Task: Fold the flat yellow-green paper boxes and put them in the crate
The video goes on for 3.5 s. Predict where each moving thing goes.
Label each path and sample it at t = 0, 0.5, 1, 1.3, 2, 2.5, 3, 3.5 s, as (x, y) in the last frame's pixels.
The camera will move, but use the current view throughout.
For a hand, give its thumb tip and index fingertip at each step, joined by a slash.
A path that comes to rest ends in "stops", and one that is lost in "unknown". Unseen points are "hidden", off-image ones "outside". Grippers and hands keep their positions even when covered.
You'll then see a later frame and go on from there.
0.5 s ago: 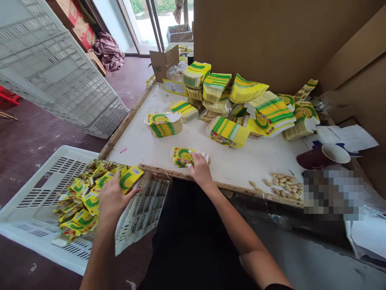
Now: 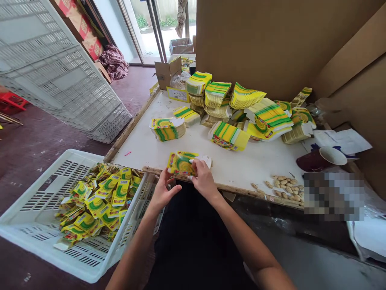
yellow-green paper box: (186, 164) (168, 194) (179, 203) (182, 205) (198, 221) (191, 219) (186, 216) (187, 215)
left hand: (177, 182)/(173, 168) (155, 189)/(165, 181) (160, 197)/(174, 186) (176, 197)/(178, 193) (198, 224)/(193, 201) (193, 222)/(189, 206) (188, 222)/(181, 204) (187, 220)/(187, 204)
right hand: (192, 177)/(186, 164) (172, 212)/(175, 198) (179, 216)/(181, 204) (186, 211)/(188, 212) (191, 209)/(191, 191) (187, 206)/(181, 197) (184, 220)/(178, 216) (189, 221)/(184, 211)

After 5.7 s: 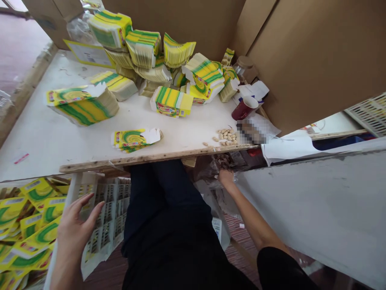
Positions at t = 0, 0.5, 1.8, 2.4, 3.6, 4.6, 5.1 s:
peanut: (206, 144) (208, 144) (158, 191) (160, 180) (157, 181) (173, 182) hidden
left hand: (102, 199)/(94, 197) (119, 196)/(116, 187) (164, 186)/(167, 179) (158, 179)/(165, 173) (155, 172)/(159, 175) (172, 180)/(173, 177) unknown

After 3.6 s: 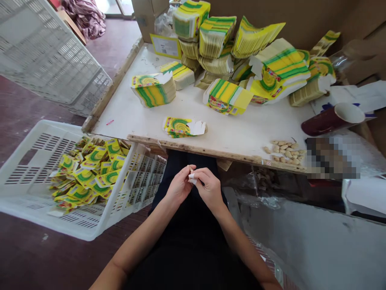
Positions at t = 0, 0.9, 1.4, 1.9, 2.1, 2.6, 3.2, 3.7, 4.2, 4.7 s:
peanut: (191, 173) (204, 180) hidden hidden hidden hidden hidden hidden hidden hidden
peanut: hidden hidden hidden hidden hidden hidden hidden (270, 150) (197, 178) (192, 180)
left hand: (191, 164)/(193, 167) (206, 178)/(206, 175) unknown
right hand: (190, 178)/(189, 180) (204, 180)/(207, 179) (256, 171)/(255, 176) (197, 171)/(192, 169) (193, 172)/(188, 173) (192, 176)/(193, 185) (256, 148)/(255, 146) (268, 150)/(268, 148) (195, 181)/(194, 171) (191, 183)/(193, 181)

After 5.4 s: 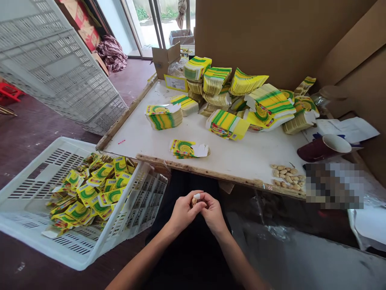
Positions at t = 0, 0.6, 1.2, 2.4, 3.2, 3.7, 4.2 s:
peanut: (194, 200) (198, 199) (198, 196) (197, 195) (205, 226) hidden hidden
left hand: (203, 203)/(205, 195) (199, 196)/(205, 194) (195, 188)/(201, 190) (196, 185)/(200, 193) (203, 201)/(221, 213) unknown
right hand: (192, 204)/(194, 203) (193, 202)/(200, 201) (197, 197)/(197, 197) (198, 199)/(200, 194) (276, 195)/(273, 202) (200, 194)/(200, 189) (193, 153)/(189, 148)

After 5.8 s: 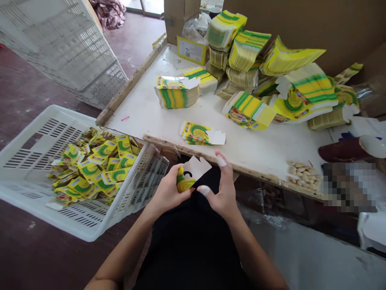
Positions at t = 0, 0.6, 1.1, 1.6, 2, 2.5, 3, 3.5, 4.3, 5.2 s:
yellow-green paper box: (188, 176) (188, 182) (189, 178) (182, 176) (167, 167) (100, 144) stops
yellow-green paper box: (201, 134) (201, 134) (201, 134) (201, 134) (201, 134) (198, 131) (159, 169) (180, 173) (194, 182) (190, 179)
left hand: (193, 188)/(188, 166) (190, 191)/(188, 168) (189, 188)/(188, 171) (184, 185)/(184, 168) (168, 174)/(161, 158) (165, 173)/(161, 162) (143, 165)/(164, 162) (155, 174)/(169, 157) (189, 193)/(193, 174) (190, 185)/(192, 169)
right hand: (199, 182)/(209, 157) (189, 186)/(184, 168) (198, 183)/(191, 179) (193, 181)/(186, 178) (185, 176)/(190, 151) (209, 141)/(205, 132) (169, 190)/(174, 173) (199, 173)/(193, 175) (192, 181)/(186, 162) (196, 183)/(189, 176)

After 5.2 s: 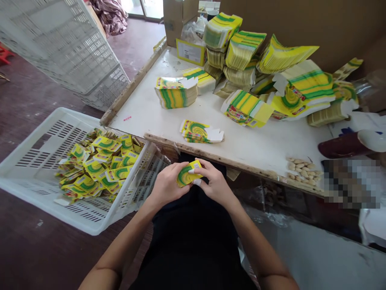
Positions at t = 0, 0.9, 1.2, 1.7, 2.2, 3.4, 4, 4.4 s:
yellow-green paper box: (189, 173) (107, 148) stops
yellow-green paper box: (201, 131) (170, 164) (166, 168) (189, 169) (193, 177) (189, 174) (152, 158) (118, 171)
left hand: (190, 181)/(191, 165) (172, 171)/(174, 152) (154, 164)/(166, 157) (172, 192)/(169, 148) (193, 187)/(191, 163) (189, 183)/(189, 167) (158, 167)/(145, 152) (152, 164)/(145, 156)
right hand: (195, 179)/(188, 172) (183, 174)/(186, 155) (172, 186)/(174, 169) (199, 170)/(191, 174) (200, 171)/(180, 166) (194, 181)/(188, 176) (188, 159)/(191, 140) (205, 140)/(203, 130)

